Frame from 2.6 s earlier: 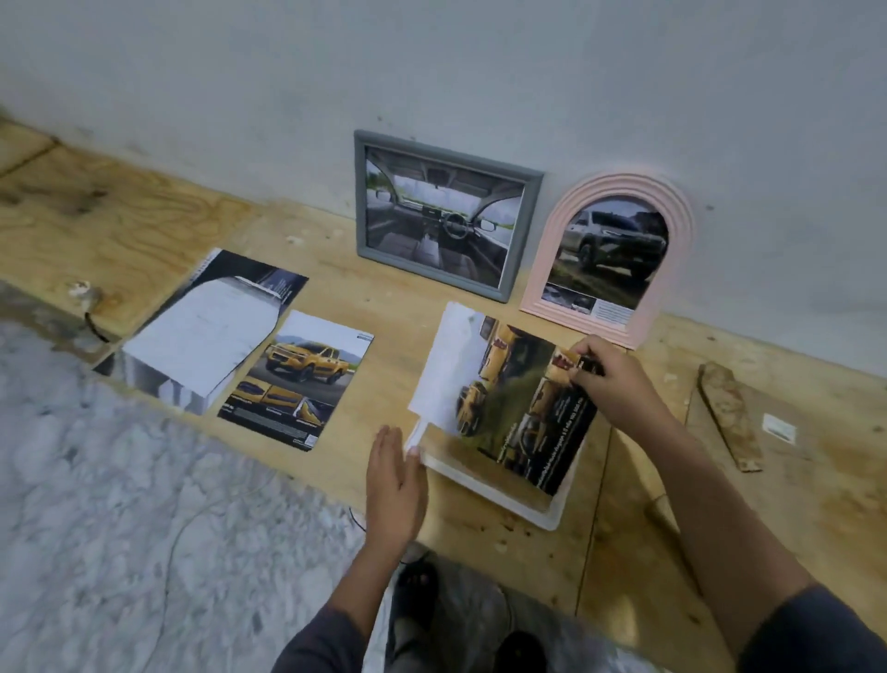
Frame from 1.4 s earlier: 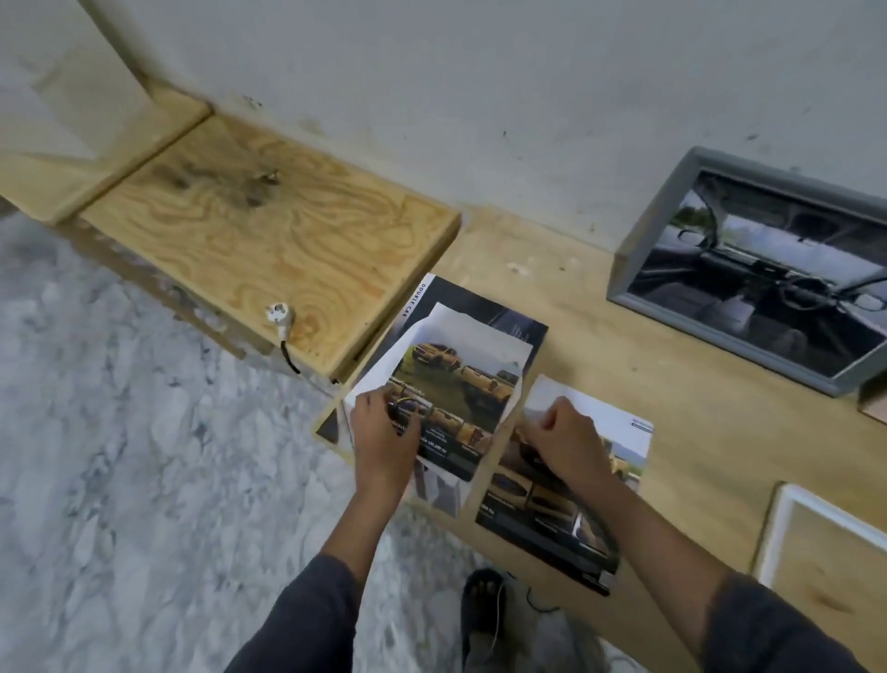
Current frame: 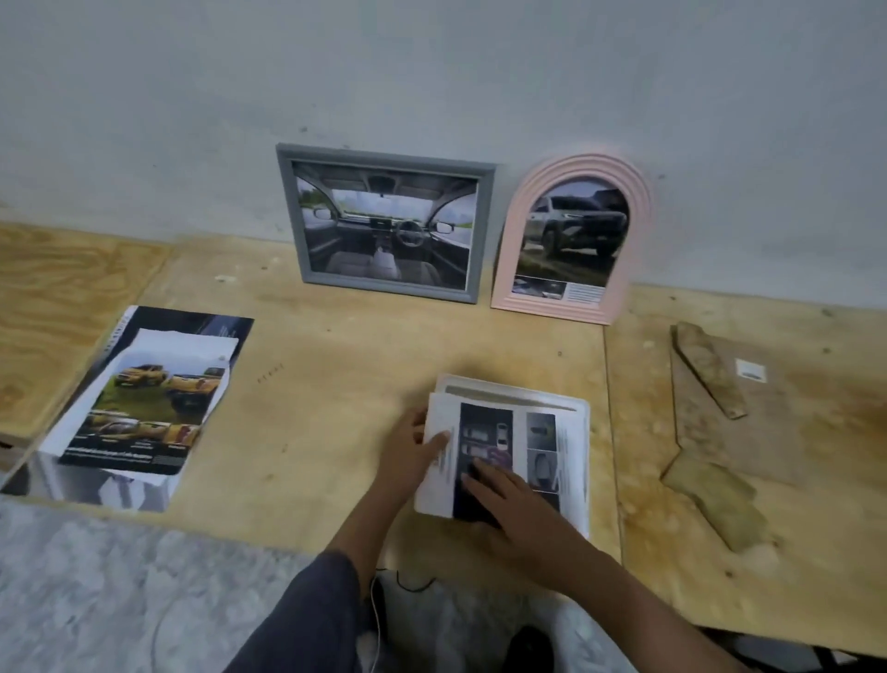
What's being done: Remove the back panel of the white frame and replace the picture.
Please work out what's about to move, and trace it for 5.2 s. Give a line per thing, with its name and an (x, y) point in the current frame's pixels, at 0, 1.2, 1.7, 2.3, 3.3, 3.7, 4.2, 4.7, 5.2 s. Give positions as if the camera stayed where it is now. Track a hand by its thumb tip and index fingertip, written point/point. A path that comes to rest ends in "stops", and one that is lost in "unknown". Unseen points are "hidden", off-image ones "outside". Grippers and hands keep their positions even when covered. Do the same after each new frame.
white picture frame: (516, 451) (516, 451) (516, 451) (516, 451) (516, 451) (508, 439) (507, 434) (502, 450) (502, 448)
brown back panel with stand: (735, 409) (735, 409) (751, 402) (577, 415) (510, 443) (509, 442) (507, 436) (503, 454) (503, 449)
left hand: (450, 429)/(439, 407) (676, 384)/(656, 370) (752, 410)/(707, 375) (526, 369)/(516, 363) (447, 433)/(435, 403) (448, 440)/(434, 404) (446, 444)/(429, 405) (449, 450)/(427, 404) (446, 474)/(427, 404)
right hand: (476, 511)/(462, 465) (769, 426)/(764, 417) (787, 428)/(788, 434) (666, 461)/(633, 421) (554, 485)/(585, 453) (574, 466)/(593, 428) (571, 466)/(584, 421) (534, 535)/(567, 456) (557, 515)/(579, 475)

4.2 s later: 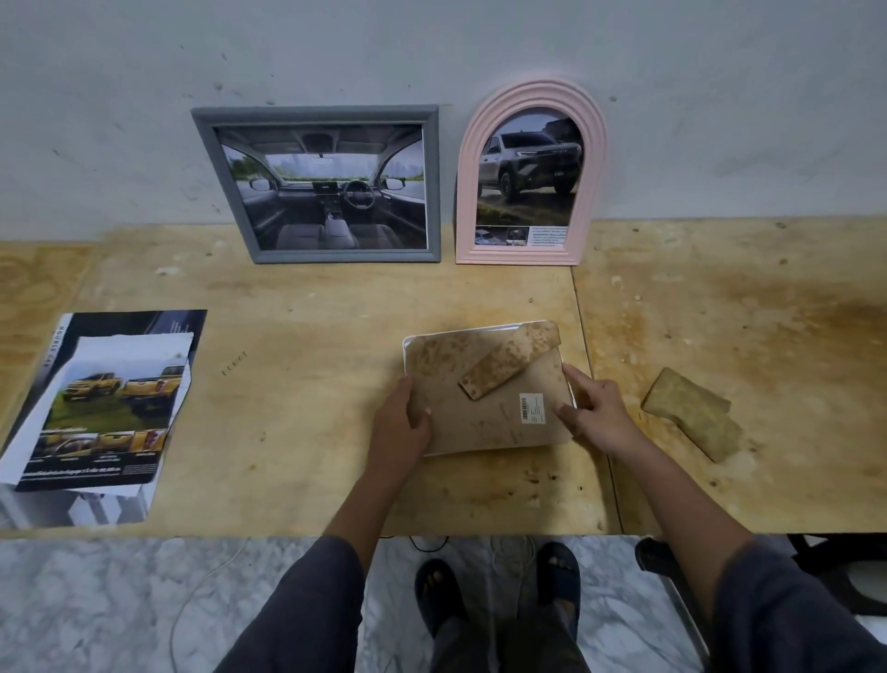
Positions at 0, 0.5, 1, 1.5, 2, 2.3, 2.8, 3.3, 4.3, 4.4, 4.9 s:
white picture frame: (488, 389) (485, 405) (484, 403) (483, 408) stops
brown back panel with stand: (488, 390) (486, 408) (486, 403) (484, 408) (478, 406) (476, 408) (477, 407) (478, 407) (478, 410) (479, 408) (478, 423)
left hand: (427, 408)/(405, 371) (432, 413)/(402, 370) (432, 436)/(403, 371) (450, 480)/(429, 366) (444, 479)/(447, 366) (440, 471)/(449, 367) (412, 426)/(443, 369) (419, 422)/(442, 361) (475, 402)/(467, 362) (468, 402)/(466, 364) (448, 425)/(445, 379)
right hand: (554, 409)/(562, 364) (526, 480)/(549, 400) (547, 458)/(563, 416) (538, 472)/(560, 365) (524, 483)/(523, 370) (523, 476)/(511, 378) (515, 450)/(503, 380) (506, 444)/(485, 374) (522, 438)/(519, 375) (529, 440)/(531, 389) (536, 450)/(531, 416)

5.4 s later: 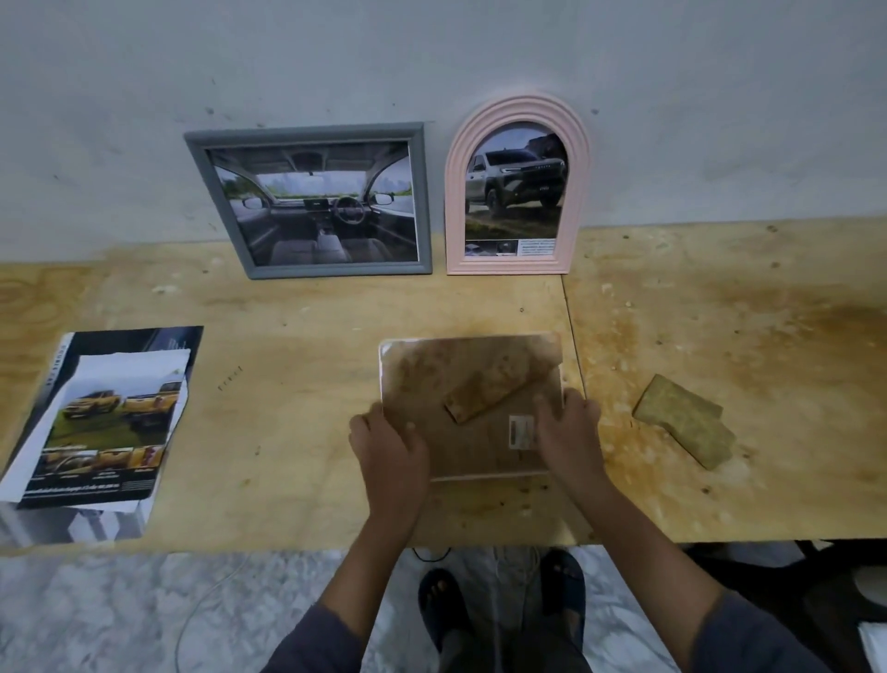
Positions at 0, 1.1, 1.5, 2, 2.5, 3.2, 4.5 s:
white picture frame: (473, 407) (497, 398) (498, 401) (496, 396) (495, 395) (500, 398) (505, 394)
olive-brown cloth: (685, 419) (676, 408) (627, 352) (492, 343) (422, 387) (425, 425) (558, 346)
left hand: (406, 426)/(392, 408) (409, 443)/(417, 424) (419, 447)/(412, 432) (420, 446)/(411, 436) (417, 448)/(411, 446) (427, 362)/(420, 368) (425, 363)/(425, 372)
right hand: (538, 390)/(549, 394) (656, 425)/(668, 400) (633, 352)/(629, 348) (481, 364)/(469, 328) (410, 419)/(398, 396) (412, 444)/(411, 420) (569, 369)/(555, 338)

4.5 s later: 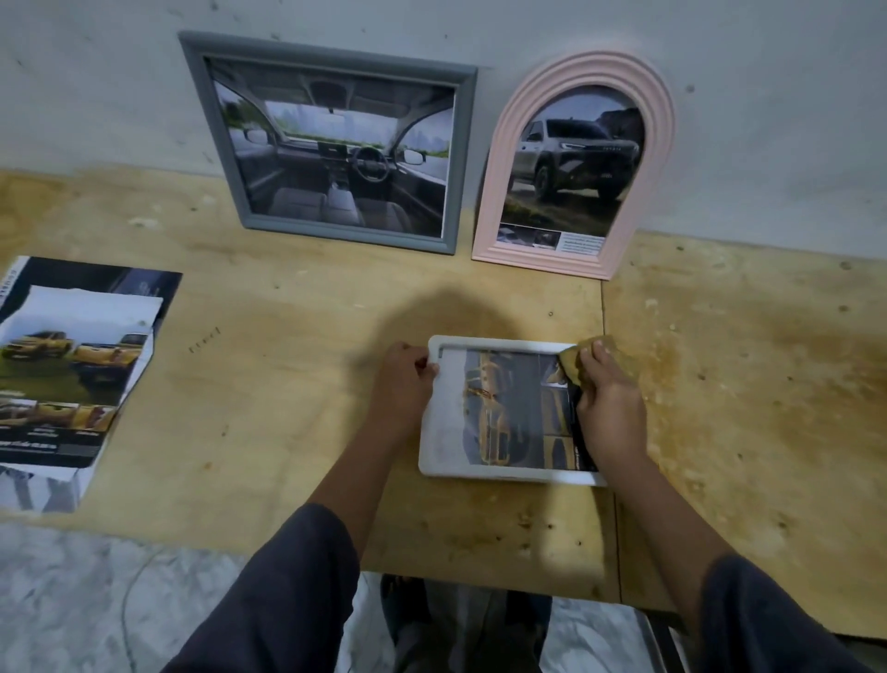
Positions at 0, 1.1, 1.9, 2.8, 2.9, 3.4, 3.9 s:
olive-brown cloth: (585, 364) (480, 330) (605, 468) (520, 383) (497, 384) (518, 420) (485, 381)
left hand: (431, 360)/(428, 369) (431, 393)/(427, 378) (426, 396)/(428, 401) (438, 469)/(425, 457) (439, 469)/(428, 457) (436, 468)/(422, 459) (438, 471)/(429, 479)
right hand: (593, 392)/(583, 354) (496, 331)/(482, 306) (613, 509)/(574, 484) (501, 397)/(500, 365) (480, 399)/(473, 367) (554, 449)/(519, 457) (502, 415)/(465, 387)

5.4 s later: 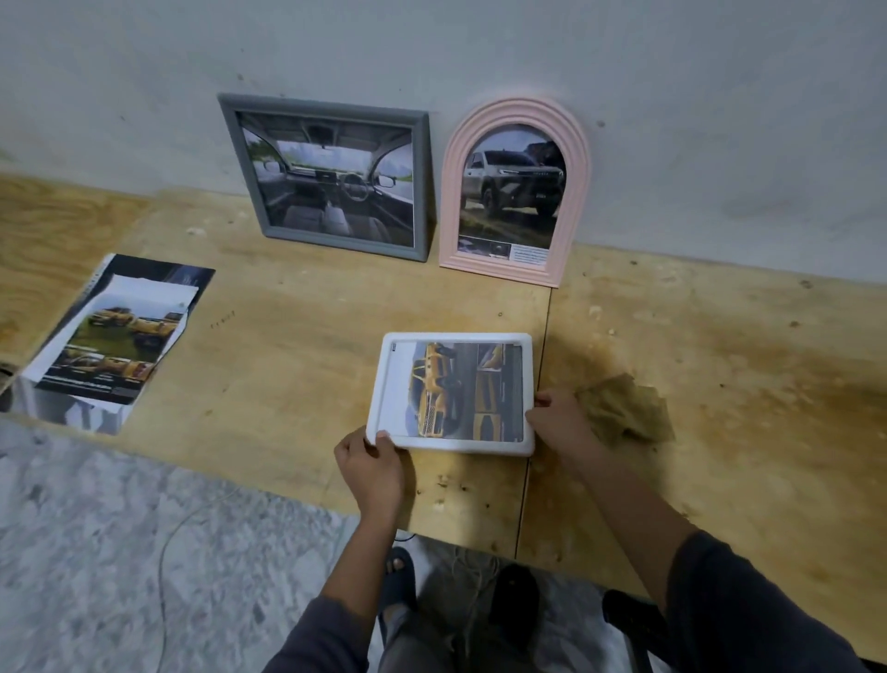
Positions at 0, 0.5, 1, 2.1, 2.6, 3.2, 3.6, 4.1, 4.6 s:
white picture frame: (453, 391) (445, 361) (414, 324) (686, 265) stops
picture of one yellow pickup: (455, 391) hidden hidden (685, 266) (680, 271) stops
olive-brown cloth: (626, 411) (626, 411) (626, 411) (626, 411) (625, 406) (547, 372) (473, 376) (417, 397) (430, 445)
left hand: (376, 435)/(378, 438) (366, 316)/(374, 327) (363, 252)/(371, 258) (639, 202)/(649, 215) (595, 393)/(596, 374) (527, 376)/(525, 372) (441, 375)/(440, 377) (422, 349)/(429, 359) (407, 446)/(410, 443)
right hand: (529, 411)/(526, 395) (539, 404)/(533, 379) (440, 332)/(439, 309) (742, 283)/(714, 292) (642, 424)/(665, 408) (566, 365)/(564, 356) (514, 370)/(505, 364) (466, 379)/(455, 373) (448, 423)/(449, 424)

